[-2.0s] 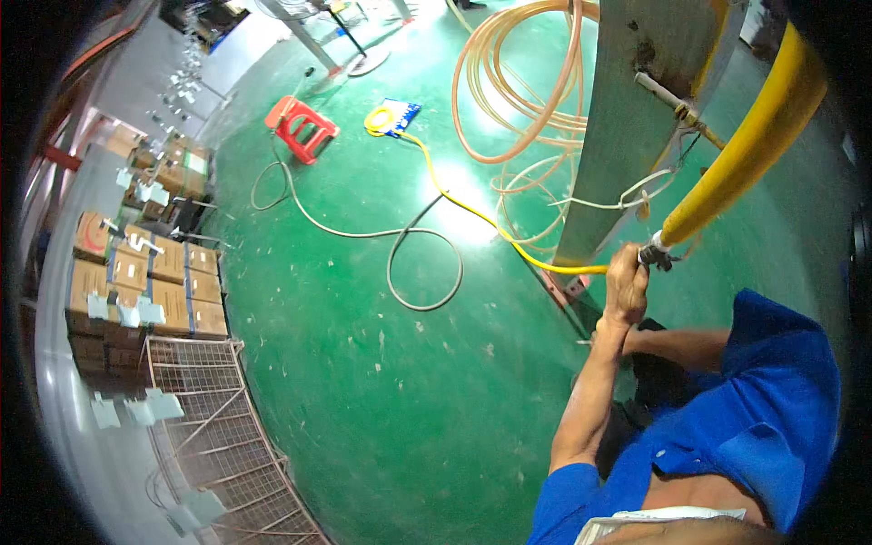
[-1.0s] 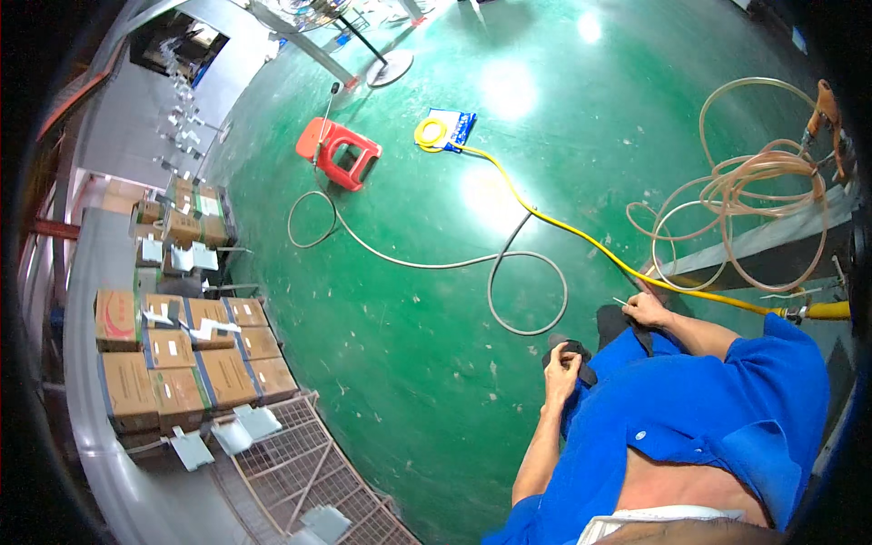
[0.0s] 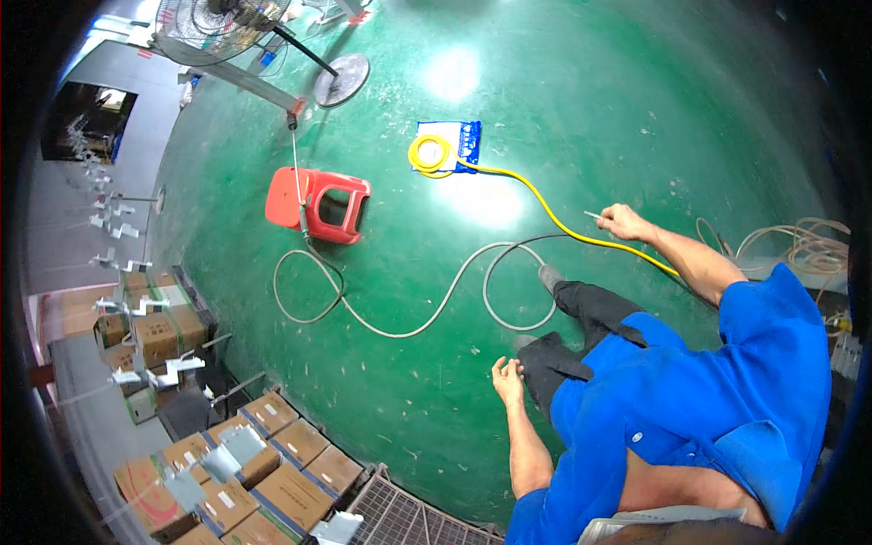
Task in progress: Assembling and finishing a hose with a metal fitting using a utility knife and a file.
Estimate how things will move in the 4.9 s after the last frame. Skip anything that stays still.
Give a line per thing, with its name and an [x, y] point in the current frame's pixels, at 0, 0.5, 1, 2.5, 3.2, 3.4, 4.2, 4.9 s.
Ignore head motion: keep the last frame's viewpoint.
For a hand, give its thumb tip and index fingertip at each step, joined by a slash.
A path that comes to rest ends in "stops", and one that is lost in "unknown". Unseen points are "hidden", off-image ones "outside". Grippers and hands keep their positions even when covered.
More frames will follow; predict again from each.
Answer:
yellow corrugated hose: [443, 157] [443, 157] [443, 157] [427, 144] [426, 132] [429, 134] [425, 155] [435, 155]
blue and white plastic bag: [451, 146] [451, 146] [451, 146] [451, 146] [451, 146] [451, 146] [501, 110] [514, 145]
small red-handled screwdriver: [595, 215] [669, 364] [606, 337] [469, 178] hidden hidden hidden hidden
left hand: [511, 361]/[503, 358] [427, 334]/[423, 329] [409, 323]/[407, 318] [443, 188]/[442, 178] [381, 151]/[378, 155] [372, 155]/[372, 162] [387, 181]/[385, 186] [401, 190]/[404, 189]
right hand: [600, 224]/[605, 226] [661, 365]/[664, 372] [602, 347]/[600, 355] [476, 186]/[477, 171] [490, 156]/[491, 152] [485, 176]/[486, 169] [519, 119]/[521, 119] [489, 146]/[486, 137]

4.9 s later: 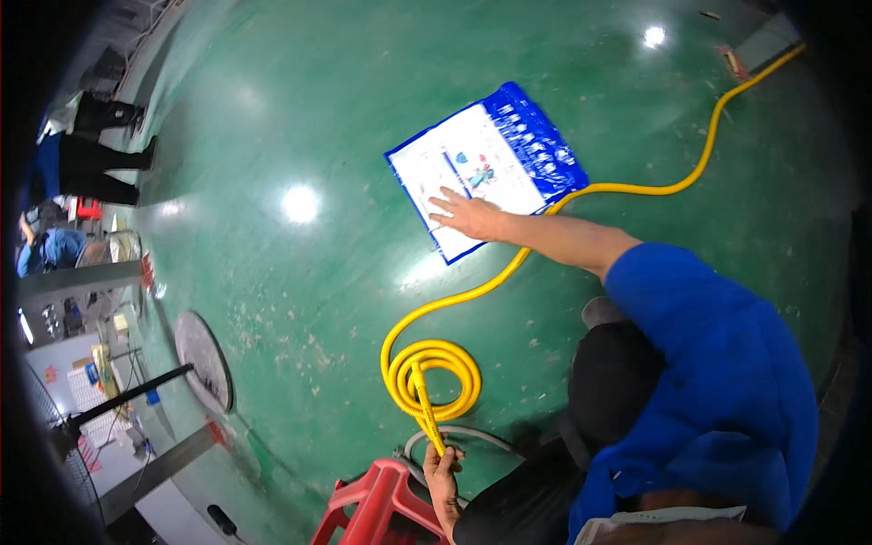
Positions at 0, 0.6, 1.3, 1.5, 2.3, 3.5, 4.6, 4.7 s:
yellow corrugated hose: [432, 375] [431, 393] [435, 373] [439, 377] [426, 424] stops
green-handled gas torch with grey hose: [234, 534] [234, 534] [234, 534] outside [376, 466] [326, 496] [335, 485] [335, 486]
small red-handled screwdriver: hidden [380, 368] [432, 304] [414, 330] [329, 449] [419, 514] [444, 487] [446, 472]
left hand: [448, 447]/[445, 434] [455, 453]/[444, 444] outside outside [441, 520]/[439, 521] [350, 520]/[358, 507] [359, 517]/[361, 498] [358, 517]/[359, 498]
right hand: [454, 214]/[430, 209] [404, 395]/[385, 376] [438, 320]/[434, 313] [443, 318]/[442, 309] [343, 461]/[351, 439] [438, 503]/[434, 490] [457, 469]/[445, 466] [461, 456]/[450, 453]

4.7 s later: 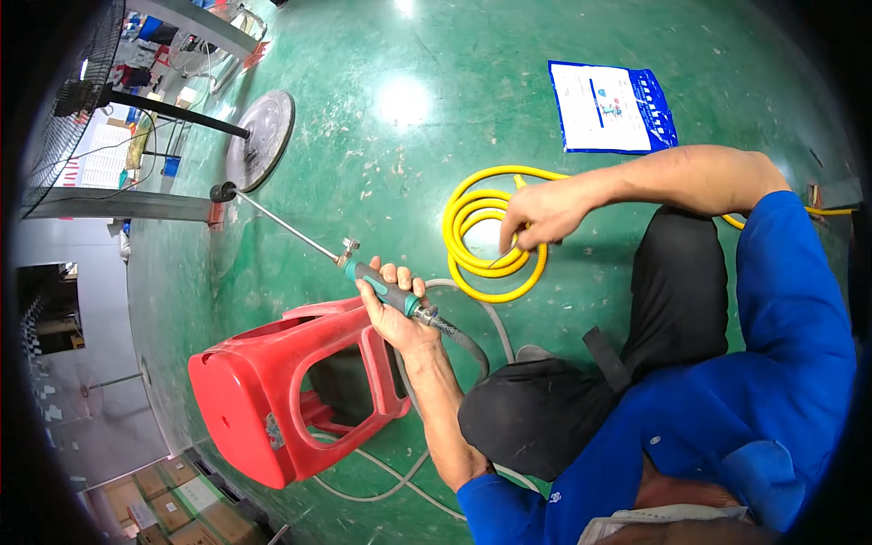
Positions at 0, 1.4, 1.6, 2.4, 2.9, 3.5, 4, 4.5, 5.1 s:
green-handled gas torch with grey hose: [338, 260] [344, 256] [349, 255] [344, 254] [357, 256] [365, 250] [405, 203] [467, 191] [476, 195]
small red-handled screwdriver: [508, 251] [523, 235] [506, 246] [484, 277] [536, 226] [559, 244] [570, 242] stops
left hand: [355, 282]/[375, 260] [370, 260]/[384, 258] [365, 263]/[387, 257] [354, 276]/[385, 254] [355, 277]/[388, 261] [390, 266]/[402, 259] [427, 224]/[435, 229] [481, 195]/[484, 211] [484, 208]/[496, 209]
right hand: [529, 245]/[508, 253] [541, 233]/[530, 233] [526, 241]/[513, 241] [500, 272]/[490, 270] [546, 228]/[548, 229] [566, 243]/[566, 242] [556, 224]/[553, 220] [648, 205]/[645, 206] [698, 217]/[697, 223]

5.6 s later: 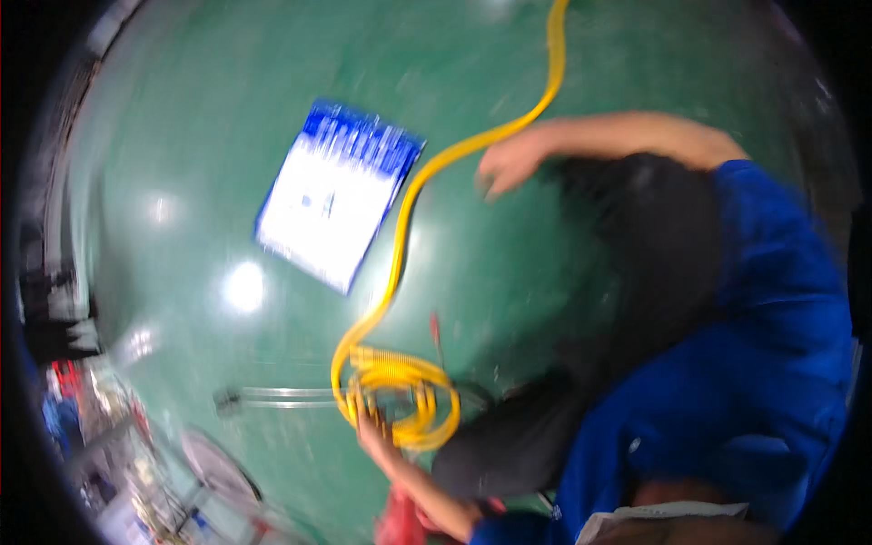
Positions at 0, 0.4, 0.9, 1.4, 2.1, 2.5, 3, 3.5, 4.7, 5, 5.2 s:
green-handled gas torch with grey hose: [347, 398] hidden hidden hidden hidden hidden hidden [275, 142] [342, 422] [369, 441] [381, 441]
wooden-handled flat blade knife: outside outside outside outside outside outside outside outside [393, 222] [405, 328] [414, 342]
left hand: [353, 411]/[358, 402] [311, 212]/[292, 208] [443, 27]/[418, 17] outside [438, 1]/[407, 0] [439, 1]/outside outside [384, 53]/[373, 62] [369, 396]/[360, 395] [383, 432]/[393, 416] [399, 430]/[412, 411]
right hand: [486, 199]/[485, 194] [474, 73]/[473, 69] outside outside outside outside outside outside [399, 238]/[418, 210] [420, 338]/[423, 306] [418, 345]/[420, 323]

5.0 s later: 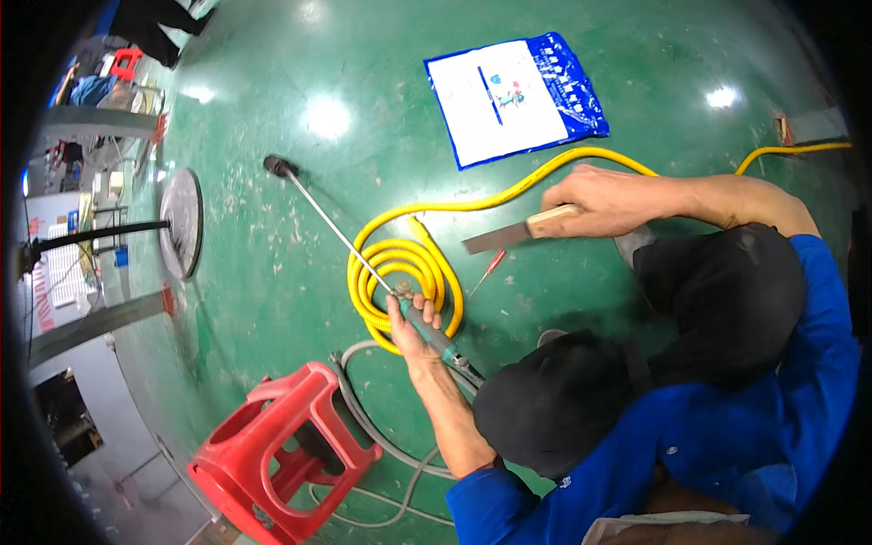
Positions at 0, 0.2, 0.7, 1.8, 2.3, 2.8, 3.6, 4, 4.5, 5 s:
green-handled gas torch with grey hose: [387, 287] [405, 295] [426, 281] [434, 259] [436, 256] [437, 254] [431, 258] [427, 258] [426, 258] [417, 256]
wooden-handled flat blade knife: [526, 229] [508, 250] [535, 280] [539, 284] [541, 280] [543, 278] [526, 289] [528, 281] [521, 276] [535, 251]
left hand: [383, 299]/[405, 295] [400, 310]/[428, 305] [433, 323]/[446, 296] [447, 297]/[459, 286] [451, 296]/[460, 287] [455, 294]/[461, 285] [445, 295]/[459, 297] [441, 294]/[451, 293] [443, 293]/[452, 289] [422, 306]/[440, 282]
right hand: [549, 241]/[558, 227] [524, 250]/[528, 241] [551, 277]/[538, 275] [549, 287]/[541, 280] [552, 283]/[542, 281] [547, 288]/[545, 283] [553, 302]/[526, 293] [534, 291]/[529, 289] [537, 290]/[533, 279] [549, 254]/[546, 247]

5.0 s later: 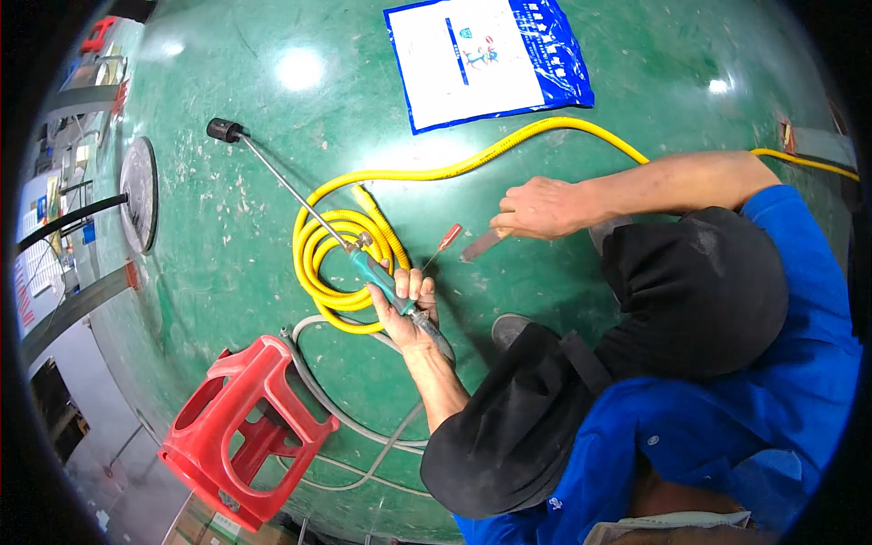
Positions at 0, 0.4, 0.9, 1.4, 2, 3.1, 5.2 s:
green-handled gas torch with grey hose: [346, 247] [343, 250] [346, 244] [356, 243] [398, 241] stops
wooden-handled flat blade knife: [490, 238] [520, 204] [520, 204] [520, 204] [504, 214] [506, 277] [507, 274]
left hand: [364, 290]/[384, 263] [359, 291]/[385, 264] [362, 283]/[389, 259] [373, 284]/[399, 258] [457, 297]/[456, 269] [469, 297]/[469, 281] [462, 298]/[464, 288]
right hand: [511, 236]/[508, 227] [484, 283]/[466, 264] [447, 314]/[449, 299] [492, 268]/[462, 268] [523, 219]/[513, 208] [517, 266]/[526, 262] [519, 265]/[530, 268]

